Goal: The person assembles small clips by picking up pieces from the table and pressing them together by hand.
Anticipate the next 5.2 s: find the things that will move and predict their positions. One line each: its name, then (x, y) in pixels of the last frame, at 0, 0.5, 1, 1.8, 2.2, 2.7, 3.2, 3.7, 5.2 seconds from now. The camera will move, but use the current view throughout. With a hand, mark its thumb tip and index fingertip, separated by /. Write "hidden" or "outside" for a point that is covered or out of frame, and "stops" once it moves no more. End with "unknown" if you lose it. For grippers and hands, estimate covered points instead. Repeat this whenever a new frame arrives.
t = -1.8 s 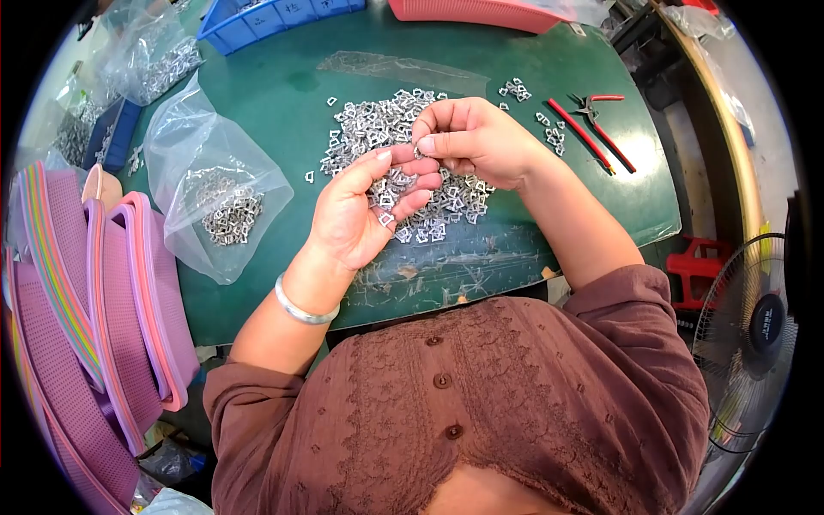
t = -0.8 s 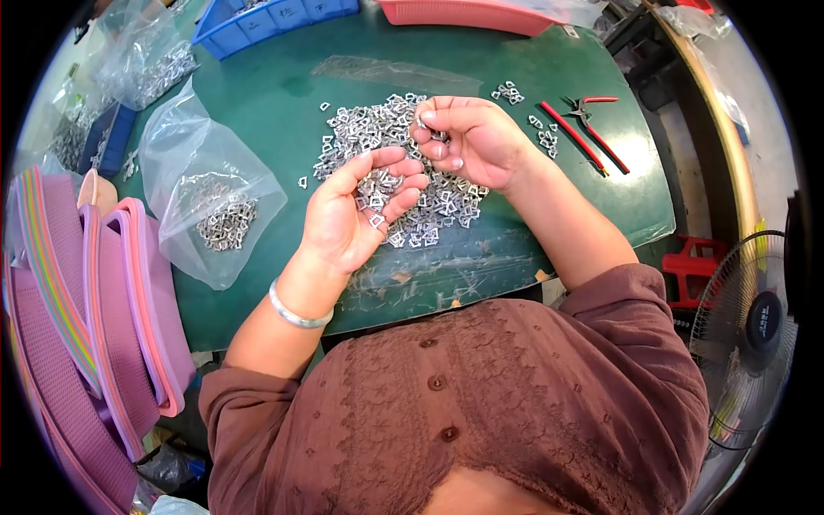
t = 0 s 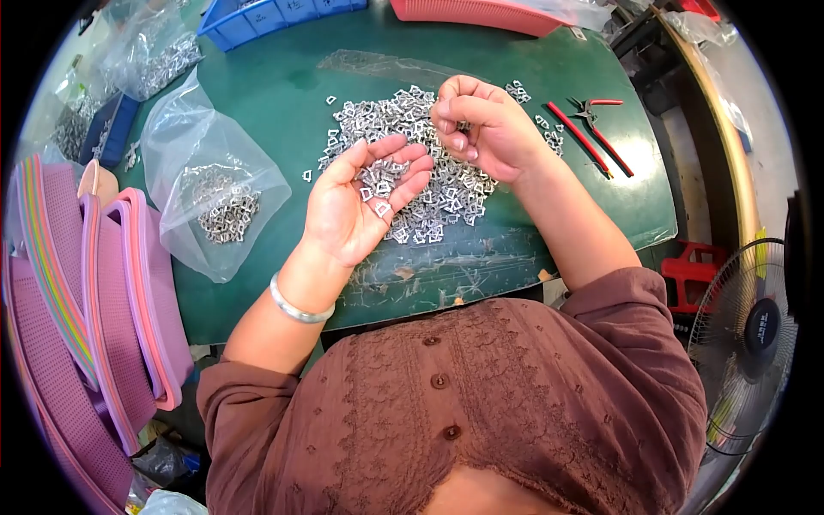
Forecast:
handful of small metal clips: (380, 179) (379, 178) (376, 176) (365, 167) (366, 167) (365, 166) (369, 166) (369, 167) (381, 180)
small bunch of metal clips: (462, 127) hidden hidden hidden hidden (421, 169) (426, 172) (427, 175) (417, 152)
left hand: (361, 142)/(400, 142) (353, 138)/(396, 140) (352, 136)/(394, 140) (323, 134)/(380, 126) (323, 134)/(379, 123) (321, 133)/(372, 124) (326, 135)/(381, 122) (326, 135)/(383, 119) (331, 134)/(394, 125)
right hand: (442, 106)/(451, 108) (426, 89)/(424, 82) (416, 70)/(417, 74) (383, 202)/(386, 194) (399, 179)/(392, 179) (427, 151)/(415, 150) (393, 184)/(392, 172) (396, 184)/(396, 175) (383, 166)/(366, 164)

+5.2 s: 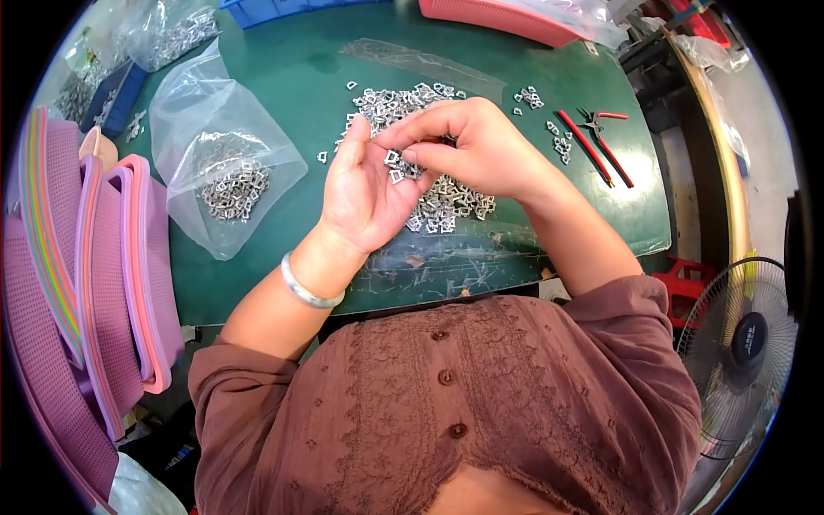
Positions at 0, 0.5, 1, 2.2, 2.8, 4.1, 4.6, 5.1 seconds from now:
handful of small metal clips: (403, 166) (425, 181) (422, 176) (416, 170) (428, 178) (431, 181) (427, 180) (419, 175)
left hand: (359, 114)/(421, 114) (376, 117)/(444, 120) (376, 121)/(443, 129) (401, 131)/(441, 132) (384, 121)/(457, 134) (390, 122)/(455, 139) (389, 119)/(454, 139) (380, 121)/(440, 131)
right hand: (412, 150)/(394, 147) (413, 155)/(407, 153) (415, 107)/(421, 121) (298, 119)/(267, 122) (447, 160)/(435, 149) (461, 159)/(453, 153) (465, 152)/(464, 147) (464, 167)/(468, 170)

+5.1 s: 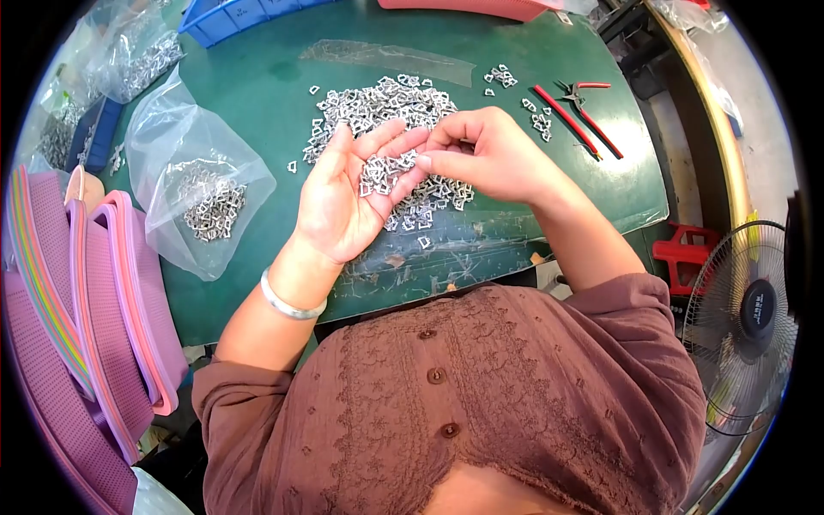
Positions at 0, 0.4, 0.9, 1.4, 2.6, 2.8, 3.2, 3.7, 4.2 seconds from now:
left hand: (337, 125)/(402, 125) (335, 127)/(397, 119) (334, 124)/(398, 119) (345, 129)/(402, 129) (351, 129)/(409, 135) (356, 130)/(415, 136) (356, 130)/(415, 137) (350, 129)/(410, 133) (380, 145)/(399, 124)
right hand: (429, 160)/(436, 163) (421, 163)/(423, 156) (455, 140)/(464, 132) (430, 162)/(405, 152) (424, 170)/(422, 162) (440, 131)/(440, 142) (446, 124)/(450, 137) (424, 160)/(418, 158) (417, 176)/(419, 163)

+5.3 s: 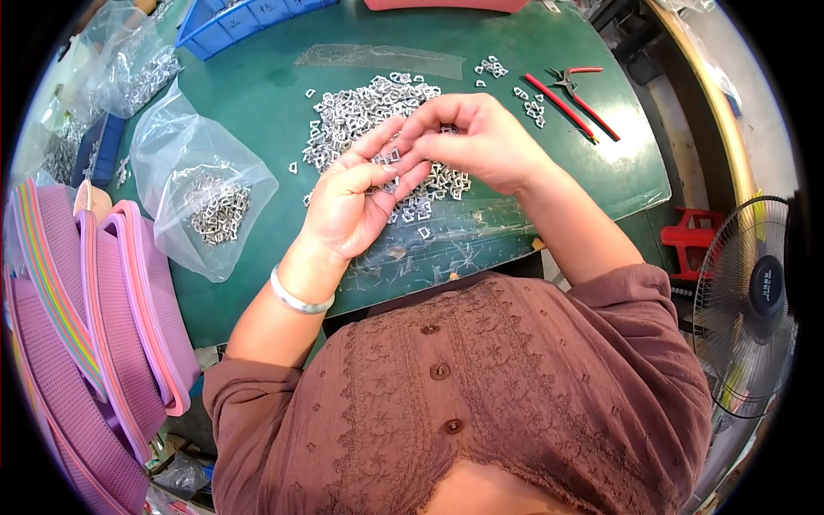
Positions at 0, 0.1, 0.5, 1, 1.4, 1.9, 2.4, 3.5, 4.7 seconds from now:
handful of small metal clips: (386, 162) (388, 166) (388, 171) (389, 172) (388, 171) (382, 192) (378, 191) (388, 191) (391, 192)
small bunch of metal clips: (448, 130) (448, 132) (450, 140) (434, 148) (442, 133) hidden hidden hidden hidden
left hand: (392, 160)/(402, 120) (395, 165)/(404, 124) (392, 173)/(404, 124) (396, 186)/(411, 125) (397, 176)/(413, 131) (392, 147)/(401, 166) (384, 148)/(396, 166) (354, 128)/(422, 145) (369, 130)/(427, 156)
right hand: (423, 147)/(407, 139) (409, 157)/(399, 147) (415, 158)/(411, 152) (403, 167)/(396, 161) (409, 148)/(404, 152) (408, 143)/(412, 152) (406, 149)/(398, 146) (409, 170)/(393, 164) (416, 154)/(406, 154)

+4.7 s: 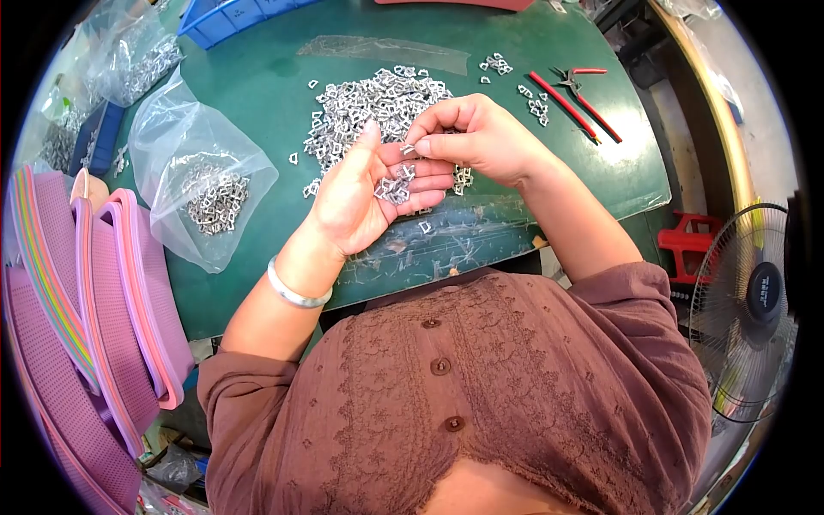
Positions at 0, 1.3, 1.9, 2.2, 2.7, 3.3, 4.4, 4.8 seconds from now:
handful of small metal clips: (394, 184) (392, 186) (390, 186) (388, 185) (388, 190) (389, 191) (387, 182) (382, 171)
small bunch of metal clips: hidden (444, 146) (452, 138) (452, 130) (453, 138) (453, 147) (454, 125) (447, 146)
left hand: (374, 121)/(431, 149) (369, 121)/(420, 146) (377, 127)/(422, 142) (396, 155)/(423, 137) (396, 159)/(421, 143) (397, 158)/(423, 146) (376, 128)/(423, 136) (354, 123)/(400, 120)
right hand: (420, 146)/(410, 146) (417, 167)/(408, 162) (424, 158)/(417, 157) (456, 118)/(446, 108) (422, 168)/(405, 161) (425, 165)/(419, 155) (455, 101)/(454, 105) (413, 161)/(406, 162)

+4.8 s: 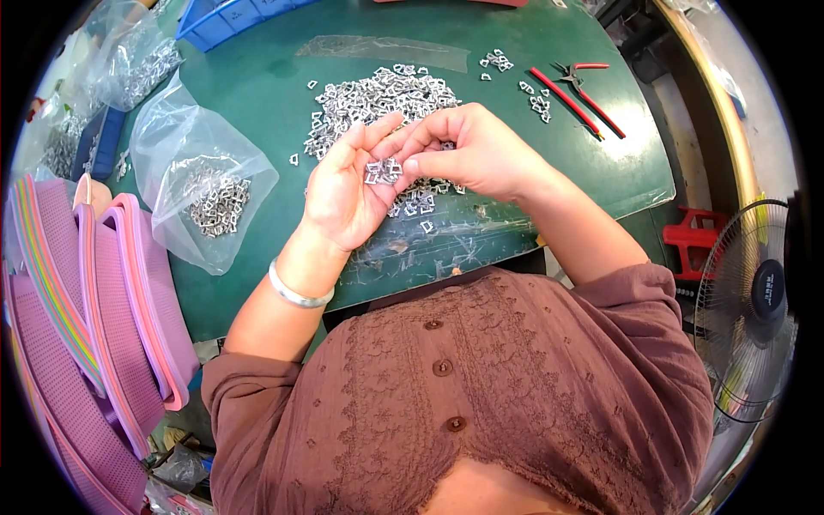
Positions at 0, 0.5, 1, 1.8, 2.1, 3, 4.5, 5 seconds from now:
handful of small metal clips: (382, 171) (379, 168) (378, 173) (381, 169) (382, 174) (401, 207) (411, 212) (414, 214)
small bunch of metal clips: (447, 145) (439, 158) (452, 147) (464, 130) (454, 163) (479, 194) (473, 177) (471, 175)
left hand: (353, 124)/(400, 119) (347, 122)/(396, 110) (370, 126)/(405, 127) (352, 116)/(407, 114) (343, 126)/(401, 117) (363, 159)/(422, 151) (370, 160)/(435, 158) (373, 162)/(437, 158)
right hand: (412, 162)/(405, 162) (406, 167)/(405, 157) (419, 150)/(419, 145) (461, 106)/(464, 105) (416, 183)/(406, 169) (465, 173)/(461, 176) (439, 195)/(428, 191) (439, 192)/(432, 194)

